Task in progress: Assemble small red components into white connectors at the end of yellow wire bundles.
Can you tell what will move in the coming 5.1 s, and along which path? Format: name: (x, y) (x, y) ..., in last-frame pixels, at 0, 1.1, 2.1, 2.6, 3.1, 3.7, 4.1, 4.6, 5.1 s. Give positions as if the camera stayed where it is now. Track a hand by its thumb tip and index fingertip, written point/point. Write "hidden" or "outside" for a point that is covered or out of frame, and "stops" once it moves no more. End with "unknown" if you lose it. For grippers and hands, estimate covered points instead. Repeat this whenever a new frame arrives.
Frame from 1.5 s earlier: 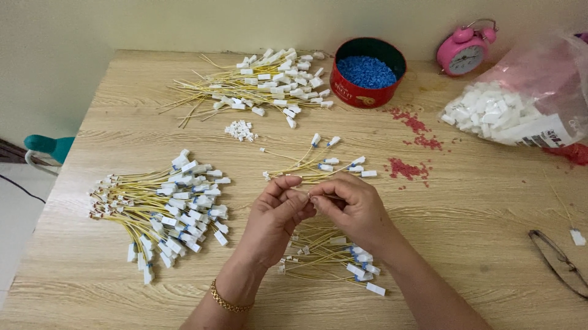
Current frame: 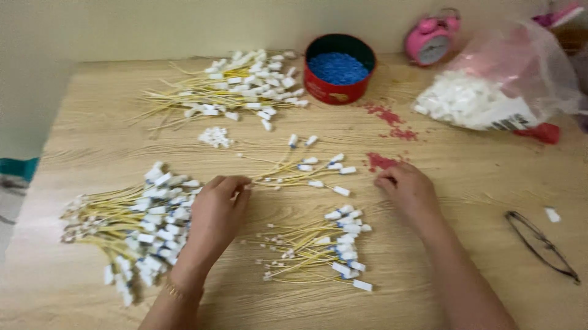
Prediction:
yellow wire with white connectors: (285, 184) (287, 183) (295, 188) (307, 193) (315, 213) hidden hidden hidden hidden
yellow wire with white connectors: (280, 169) (280, 169) (280, 169) (280, 169) (280, 169) (279, 168) (287, 167) (281, 167) (291, 179)
left hand: (246, 190)/(247, 180) (252, 176)/(254, 172) (271, 190)/(271, 178) (273, 192)/(271, 176) (250, 189)/(251, 177) (242, 178)/(244, 175) (254, 180)/(249, 175) (256, 181)/(255, 178) (267, 185)/(272, 177)
right hand: (376, 181)/(382, 179) (314, 198)/(307, 191) (281, 194)/(283, 188) (290, 196)/(285, 191) (284, 218)/(280, 216) (402, 184)/(404, 177) (382, 181)/(390, 181) (368, 179)/(369, 180) (297, 188)/(293, 180)

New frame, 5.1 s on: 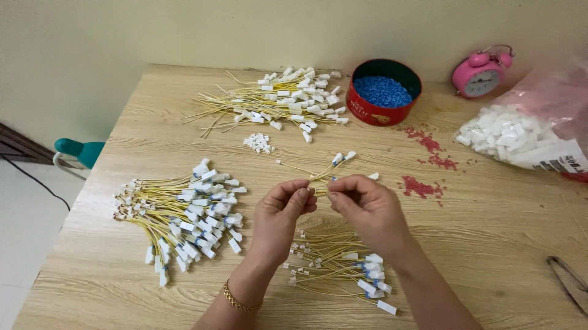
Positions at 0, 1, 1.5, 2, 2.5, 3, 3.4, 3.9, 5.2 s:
yellow wire with white connectors: (326, 189) (343, 202) (344, 206) (342, 228) hidden hidden hidden hidden hidden
yellow wire with white connectors: (322, 174) (322, 174) (322, 174) (322, 174) (312, 175) (314, 174) (311, 175) (327, 183) (342, 203)
left hand: (303, 192)/(308, 184) (316, 203)/(314, 183) (314, 206)/(313, 183) (292, 209)/(293, 190) (278, 188)/(276, 186) (285, 189)/(281, 186) (282, 188)/(281, 184) (296, 188)/(297, 184) (307, 200)/(307, 183)
right hand: (334, 197)/(331, 189) (323, 204)/(325, 199) (329, 206)/(323, 202) (313, 229)/(310, 225) (413, 203)/(415, 197) (393, 185)/(399, 185) (383, 187)/(387, 186) (331, 198)/(327, 191) (324, 207)/(320, 201)

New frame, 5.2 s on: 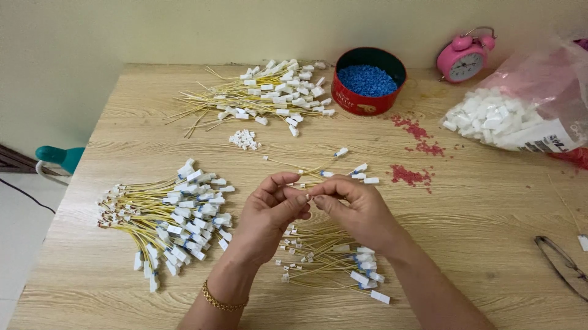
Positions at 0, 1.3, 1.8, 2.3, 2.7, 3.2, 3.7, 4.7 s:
yellow wire with white connectors: (318, 169) (310, 170) (304, 165) (301, 171) (309, 171) (313, 181) (329, 188) (333, 203)
left hand: (298, 196)/(297, 179) (281, 180)/(277, 177) (283, 180)/(280, 171) (279, 182)/(281, 175) (287, 188)/(291, 180) (288, 184)/(293, 176) (295, 189)/(295, 178) (301, 201)/(301, 183)
right hand: (315, 202)/(311, 197) (393, 165)/(395, 163) (385, 172)/(389, 173) (375, 168)/(376, 166) (356, 171)/(350, 167) (332, 189)/(327, 185) (313, 196)/(311, 189) (314, 206)/(311, 201)

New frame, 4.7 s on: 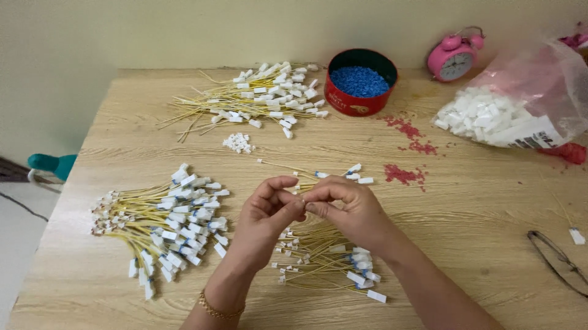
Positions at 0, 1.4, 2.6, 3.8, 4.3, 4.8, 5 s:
yellow wire with white connectors: (290, 168) (291, 175) (302, 164) (324, 189) (328, 195) (333, 203) (333, 206)
left hand: (297, 202)/(297, 183) (261, 174)/(260, 155) (272, 175)/(269, 169) (281, 181)/(283, 178) (298, 195)/(296, 183) (297, 198)/(295, 182) (299, 201)/(299, 185)
right hand: (310, 206)/(307, 201) (410, 187)/(417, 188) (423, 187)/(430, 188) (307, 197)/(306, 190) (308, 200)/(305, 191) (314, 206)/(309, 202) (313, 205)/(309, 202)

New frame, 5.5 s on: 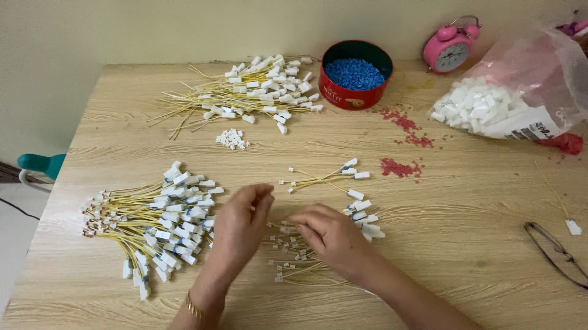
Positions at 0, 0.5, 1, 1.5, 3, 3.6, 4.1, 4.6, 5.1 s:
yellow wire with white connectors: (327, 179) (327, 179) (327, 179) (326, 179) (319, 188) (323, 193) (324, 197) (325, 204) (319, 219)
left hand: (270, 197)/(269, 189) (294, 183)/(290, 181) (299, 182)/(293, 179) (293, 182)/(289, 182) (282, 182)/(290, 181) (289, 190)/(289, 186) (292, 193)/(290, 186) (291, 201)/(288, 188) (273, 224)/(272, 219)
right hand: (298, 229)/(294, 222) (427, 190)/(428, 181) (413, 182)/(419, 181) (415, 181)/(420, 181) (313, 196)/(310, 191) (302, 196)/(299, 190) (301, 200)/(299, 197) (305, 203)/(299, 201) (322, 216)/(319, 214)

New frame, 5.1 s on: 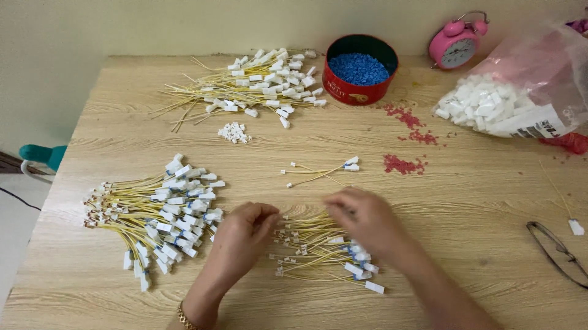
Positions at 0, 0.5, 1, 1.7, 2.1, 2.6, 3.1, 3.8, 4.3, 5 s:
yellow wire with white connectors: (322, 175) (320, 173) (323, 174) (315, 170) (315, 173) (320, 181) (327, 187) (327, 187) (329, 191) (331, 195)
left hand: (276, 218)/(275, 214) (290, 185)/(284, 181) (291, 184)/(286, 180) (285, 176)/(283, 173) (288, 180)/(292, 175) (293, 186)/(291, 172) (299, 190)/(297, 174) (297, 188)/(295, 176) (302, 190)/(298, 176) (300, 192)/(299, 174)
right hand: (325, 212)/(322, 210) (430, 180)/(433, 175) (424, 180)/(420, 178) (415, 179)/(419, 179) (378, 173)/(372, 165) (315, 188)/(308, 182) (312, 189)/(308, 183) (321, 187)/(318, 181) (312, 193)/(308, 187) (314, 198)/(309, 192)

